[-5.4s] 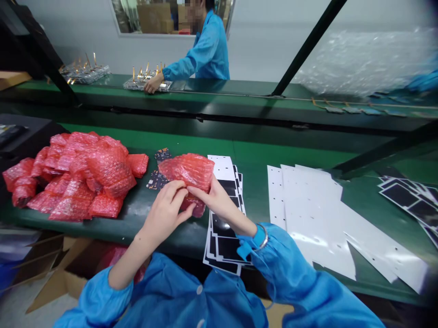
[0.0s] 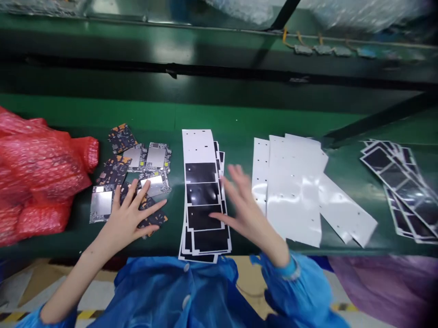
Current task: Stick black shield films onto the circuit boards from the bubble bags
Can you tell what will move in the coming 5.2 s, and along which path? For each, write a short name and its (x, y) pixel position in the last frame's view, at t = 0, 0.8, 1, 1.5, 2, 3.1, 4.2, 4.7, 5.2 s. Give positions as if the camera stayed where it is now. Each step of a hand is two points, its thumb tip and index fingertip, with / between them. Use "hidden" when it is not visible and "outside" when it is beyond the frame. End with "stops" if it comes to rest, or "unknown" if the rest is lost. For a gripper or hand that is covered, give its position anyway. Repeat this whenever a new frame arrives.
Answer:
white backing sheet with three black films: (202, 180) (198, 185) (204, 186) (210, 193) (212, 190) (212, 190) (212, 190) (212, 190) (207, 201)
black shield film: (201, 172) (199, 186) (205, 183) (218, 191) (194, 208) (197, 240) (187, 245) (190, 228) (175, 115)
black shield film: (203, 193) (201, 204) (202, 209) (208, 217) (207, 219) hidden hidden hidden (199, 217)
black shield film: (205, 217) (199, 226) (197, 233) (199, 244) (199, 246) (199, 246) (199, 246) (199, 246) (191, 241)
circuit board with silver shield: (155, 185) (154, 183) (154, 183) (154, 183) (154, 183) (189, 222) (188, 227) (187, 216) (175, 115)
left hand: (158, 221)/(167, 199) (195, 198)/(196, 200) (197, 201)/(198, 205) (196, 208)/(192, 197) (197, 227)/(200, 225) (183, 256)/(170, 220) (184, 257)/(165, 208) (180, 243)/(184, 249) (172, 139)/(156, 105)

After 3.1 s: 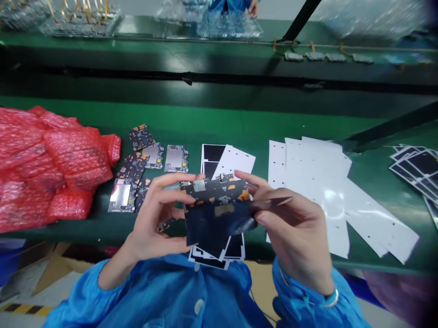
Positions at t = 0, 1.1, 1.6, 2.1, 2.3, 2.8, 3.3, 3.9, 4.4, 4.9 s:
white backing sheet with three black films: (224, 187) (224, 187) (224, 187) (220, 200) (217, 197) (223, 193) (224, 195) (221, 192) (214, 196) (217, 198)
black shield film: (222, 220) (218, 216) (220, 200) (197, 111) stops
black shield film: hidden hidden hidden (214, 213) (216, 217) (222, 207) (236, 208) (218, 209) (220, 217) (223, 219)
black shield film: (211, 248) (211, 248) (211, 248) (203, 241) (202, 243) (212, 240) (215, 238) (214, 240) (216, 245) (220, 253)
circuit board with silver shield: (214, 202) (215, 204) (210, 200) (197, 111) stops
left hand: (204, 240)/(194, 202) (205, 242)/(192, 188) (199, 230)/(206, 233) (189, 137)/(176, 106) (192, 196)/(198, 182) (209, 226)/(212, 228) (204, 223)/(203, 205) (197, 223)/(194, 220) (205, 228)/(206, 219) (207, 232)/(211, 228)
right hand: (250, 211)/(258, 211) (242, 220)/(255, 219) (238, 211)/(237, 216) (202, 241)/(216, 190) (205, 235)/(215, 196) (218, 225)/(210, 214) (252, 206)/(246, 209) (210, 228)/(210, 203) (219, 228)/(213, 220) (227, 224)/(219, 223)

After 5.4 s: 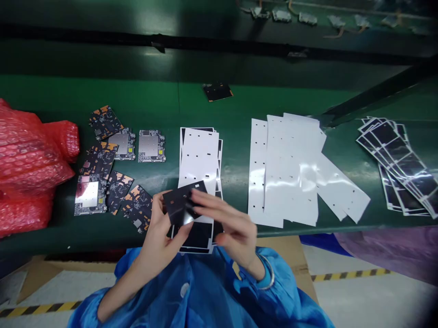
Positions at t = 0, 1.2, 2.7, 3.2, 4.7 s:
black shield film: (185, 203) (221, 176) (188, 231) (193, 237) (208, 100)
black shield film: (195, 236) (195, 236) (195, 236) (195, 236) (196, 213)
circuit board with silver shield: (152, 146) (146, 148) (177, 217) (182, 217) (208, 100)
left hand: (186, 217)/(193, 206) (146, 165)/(136, 137) (181, 248)/(136, 166) (180, 249)/(137, 165) (174, 221)/(175, 228)
right hand: (211, 239)/(194, 209) (236, 183)/(240, 188) (225, 215)/(237, 219) (228, 219)/(244, 223) (196, 215)/(199, 171)

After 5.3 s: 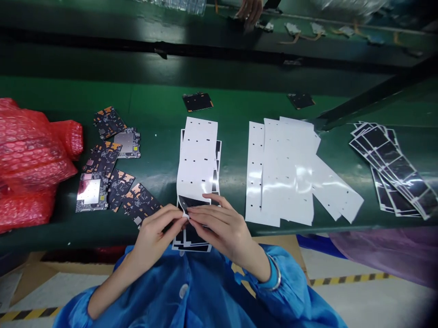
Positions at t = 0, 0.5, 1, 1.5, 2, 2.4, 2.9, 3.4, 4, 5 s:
white backing sheet with three black films: (196, 173) (200, 173) (196, 171) (196, 171) (193, 183) (201, 186) (201, 186) (201, 186) (201, 186) (201, 197)
black shield film: (194, 207) (212, 196) (183, 211) (208, 190) (207, 191) (190, 223) (186, 225) (193, 225) (193, 222) (171, 105)
dark circuit board with orange pads: (141, 205) (141, 205) (141, 205) (152, 194) (148, 198) (171, 207) (176, 216) (186, 214) (189, 209) (171, 105)
left hand: (184, 218)/(187, 225) (173, 217)/(170, 231) (191, 236)/(189, 211) (164, 220)/(162, 208) (152, 207)/(135, 185) (178, 235)/(171, 183) (185, 250)/(187, 183) (189, 249)/(194, 181) (189, 246)/(191, 176) (174, 130)/(171, 109)
right hand: (193, 220)/(186, 222) (228, 187)/(226, 189) (210, 199)/(207, 184) (220, 192)/(225, 197) (219, 192)/(225, 198) (208, 207)/(215, 211) (209, 215)/(211, 216) (215, 216)/(219, 216) (216, 213)/(220, 213) (190, 218)/(193, 186)

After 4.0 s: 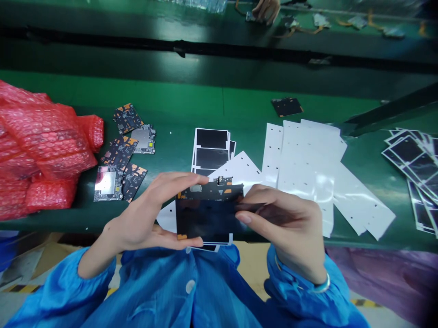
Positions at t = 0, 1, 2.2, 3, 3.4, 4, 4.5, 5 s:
white backing sheet with three black films: (222, 177) (213, 196) (279, 204) stops
white backing sheet with five black films: (211, 182) (211, 182) (211, 187) (209, 190) (208, 190) (209, 184) (201, 199) (195, 193)
black shield film: (209, 218) (190, 102) (224, 93) stops
black shield film: (211, 138) (211, 138) (210, 142) (208, 144) (207, 144) (219, 136) (217, 160) (225, 136)
dark circuit board with orange pads: (209, 203) (190, 102) (224, 93) stops
left hand: (202, 241)/(211, 172) (191, 127)/(189, 106) (190, 174)/(188, 161) (208, 163)/(209, 146) (208, 162)/(208, 147) (208, 155)/(202, 156) (221, 170)/(217, 178) (206, 167)/(203, 154)
right hand: (231, 211)/(236, 212) (200, 216)/(204, 184) (203, 221)/(213, 186) (225, 189)/(222, 160) (215, 152)/(220, 136) (236, 132)/(244, 114) (225, 164)/(218, 168) (253, 143)/(236, 143)

